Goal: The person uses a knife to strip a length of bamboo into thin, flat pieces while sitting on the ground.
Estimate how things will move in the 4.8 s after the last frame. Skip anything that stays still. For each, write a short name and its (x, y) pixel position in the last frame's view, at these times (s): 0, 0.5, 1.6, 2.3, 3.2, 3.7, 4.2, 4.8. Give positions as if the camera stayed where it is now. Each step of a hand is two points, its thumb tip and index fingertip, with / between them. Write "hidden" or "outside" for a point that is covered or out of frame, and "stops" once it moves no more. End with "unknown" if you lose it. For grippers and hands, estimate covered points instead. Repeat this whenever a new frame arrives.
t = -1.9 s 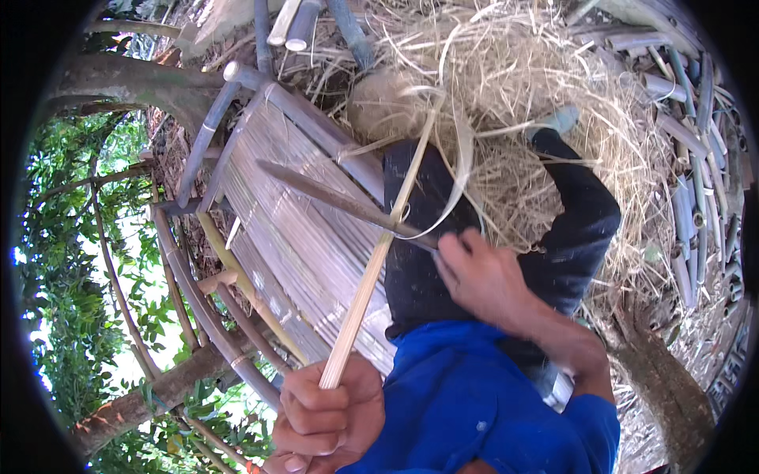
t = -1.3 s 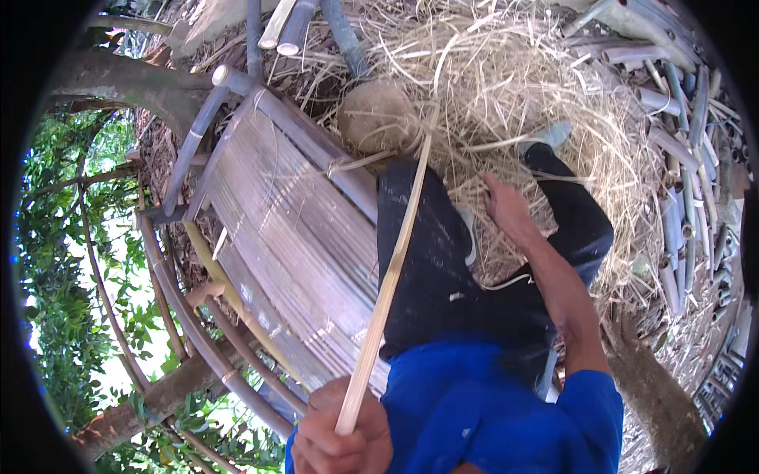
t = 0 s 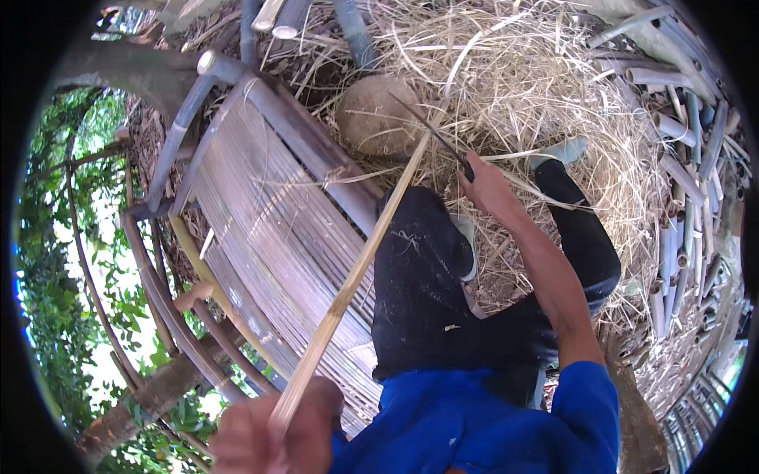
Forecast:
long knife with black handle: (439, 139) (463, 147) (367, 190) (377, 152) (417, 144) (375, 154) (380, 128) (401, 136)
pale shaved bamboo strip: (338, 308) (384, 194) (250, 254) (278, 211) (293, 203) (314, 208) (320, 199) (319, 198)
left hand: outside (254, 421)/(268, 350) (169, 438)/(183, 362) (132, 415)/(156, 363) (148, 399)/(169, 368) (204, 445)/(227, 385) (175, 434)/(195, 386) (155, 402)/(152, 384)
right hand: (460, 173)/(469, 162) (470, 173)/(481, 166) (404, 210)/(417, 201) (398, 172)/(403, 163) (422, 169)/(430, 160) (408, 185)/(412, 175) (415, 171)/(419, 161) (422, 158)/(425, 150)

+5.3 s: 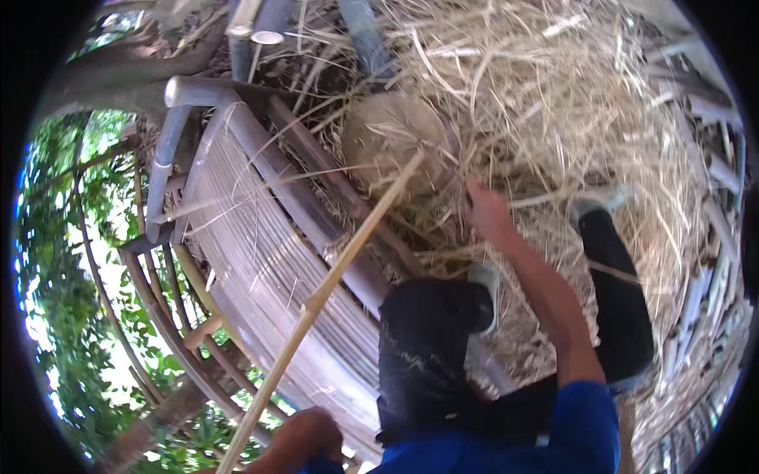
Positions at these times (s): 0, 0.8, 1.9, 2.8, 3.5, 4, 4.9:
long knife with black handle: (451, 160) (337, 308) (308, 334) (402, 189) (440, 180) (342, 257) (364, 228)
pale shaved bamboo strip: (308, 310) (311, 441) (327, 416) (353, 379) (311, 376) (321, 406) (338, 359)
right hand: (459, 200)/(463, 189) (427, 360)/(442, 326) (413, 364)/(433, 347) (446, 241)/(458, 224) (444, 218)/(459, 204) (419, 312)/(437, 298) (431, 275)/(448, 261)

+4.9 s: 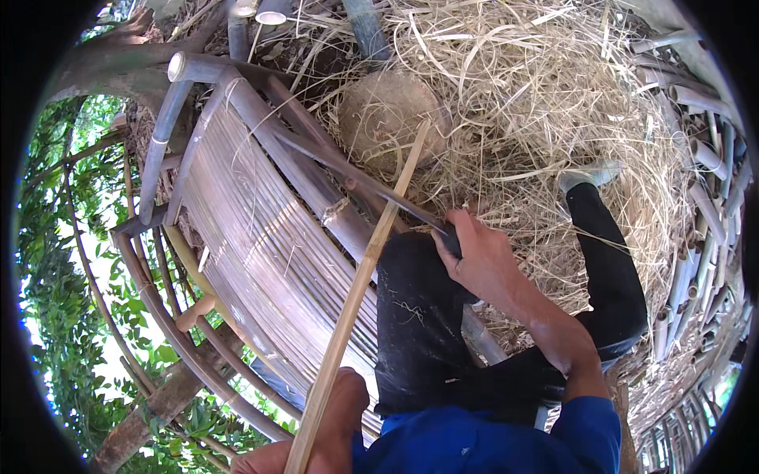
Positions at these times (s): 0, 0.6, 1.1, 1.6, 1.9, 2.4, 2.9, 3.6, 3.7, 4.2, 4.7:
long knife with black handle: (374, 186) (446, 137) (421, 140) (301, 217) (333, 208) (405, 133) (431, 133) (437, 144) (427, 139) (415, 110) (371, 119)
pale shaved bamboo strip: (353, 302) (368, 277) (309, 285) (297, 308) (303, 294) (311, 299) (303, 263) (309, 271) (310, 269) (343, 258) hidden
left hand: outside outside outside outside outside outside outside/(180, 471) outside/(175, 461) outside/(176, 459) outside unknown
right hand: (438, 234)/(454, 220) (459, 163)/(470, 150) (435, 178)/(450, 166) (402, 277)/(416, 254) (410, 251)/(423, 234) (444, 169)/(454, 155) (454, 173)/(468, 161) (449, 171)/(461, 160) (447, 173)/(458, 159) (437, 153)/(449, 137) (422, 162)/(437, 147)

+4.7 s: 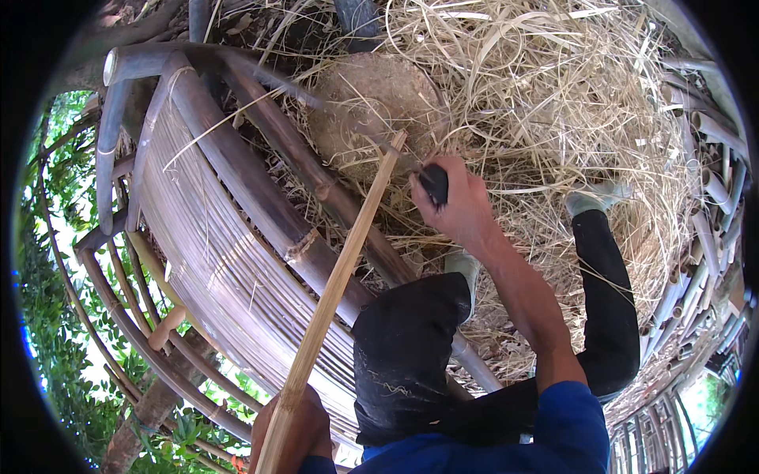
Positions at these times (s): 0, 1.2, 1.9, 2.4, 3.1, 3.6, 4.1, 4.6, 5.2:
long knife with black handle: (350, 120) (375, 125) (405, 182) (258, 355) (370, 250) (391, 170) (417, 156) (479, 114) (480, 133)
pale shaved bamboo strip: hidden (319, 306) (268, 429) (288, 469) (302, 410) (294, 378) (279, 377) (263, 417) outside
right hand: (414, 182)/(435, 163) (426, 182)/(446, 169) (442, 268)/(454, 245) (388, 425)/(379, 418) (422, 294)/(431, 282) (443, 224)/(450, 213) (447, 219)/(456, 204) (485, 210)/(513, 181) (439, 458)/(438, 447)

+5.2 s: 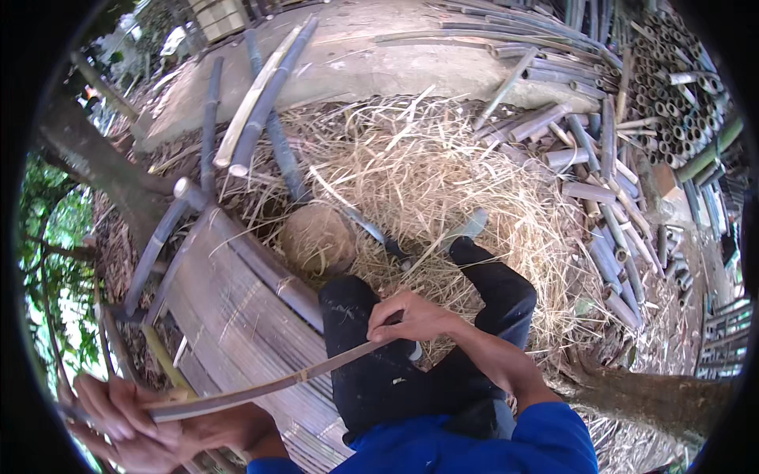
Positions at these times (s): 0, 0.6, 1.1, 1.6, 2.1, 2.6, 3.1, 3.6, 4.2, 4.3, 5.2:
pale shaved bamboo strip: (255, 392) (189, 372) (164, 370) (122, 413) (226, 423) (244, 403) (240, 394) (248, 417) (250, 416) (250, 417) hidden
right hand: (372, 339)/(370, 335) (364, 344)/(352, 322) (375, 373)/(385, 366) (448, 225)/(451, 242) (346, 291)/(358, 299) (314, 331)/(327, 333) (314, 327)/(326, 327) (309, 332)/(322, 332) stops

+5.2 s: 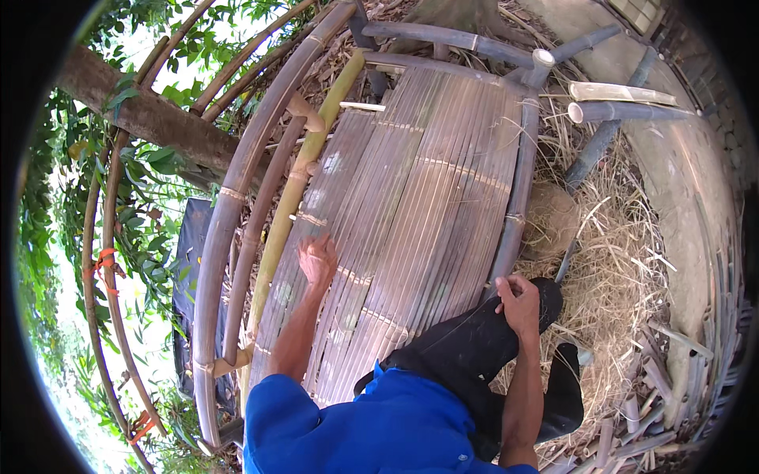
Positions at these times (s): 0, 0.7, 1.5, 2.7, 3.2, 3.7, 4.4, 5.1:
thin grey bamboo strip: hidden hidden (287, 252) (436, 316) (394, 350) (383, 354) (394, 347) (388, 339)
narrow panel of bamboo slats: (304, 237) (301, 248) (306, 247) (306, 247) (306, 247) (303, 252) (295, 239) (292, 233)
left hand: (331, 243)/(326, 236) (312, 247)/(294, 236) (296, 238)/(291, 241) (446, 319)/(447, 311) (310, 232)/(286, 219) (318, 252)/(320, 240) (322, 244)/(309, 233) (329, 249)/(317, 238)
right hand: (499, 279)/(499, 287) (502, 280)/(501, 289) (502, 280)/(502, 288) (561, 282)/(557, 282) (527, 277)/(530, 278) (522, 269)/(525, 273) (523, 272)/(526, 276) (515, 267)/(518, 269)

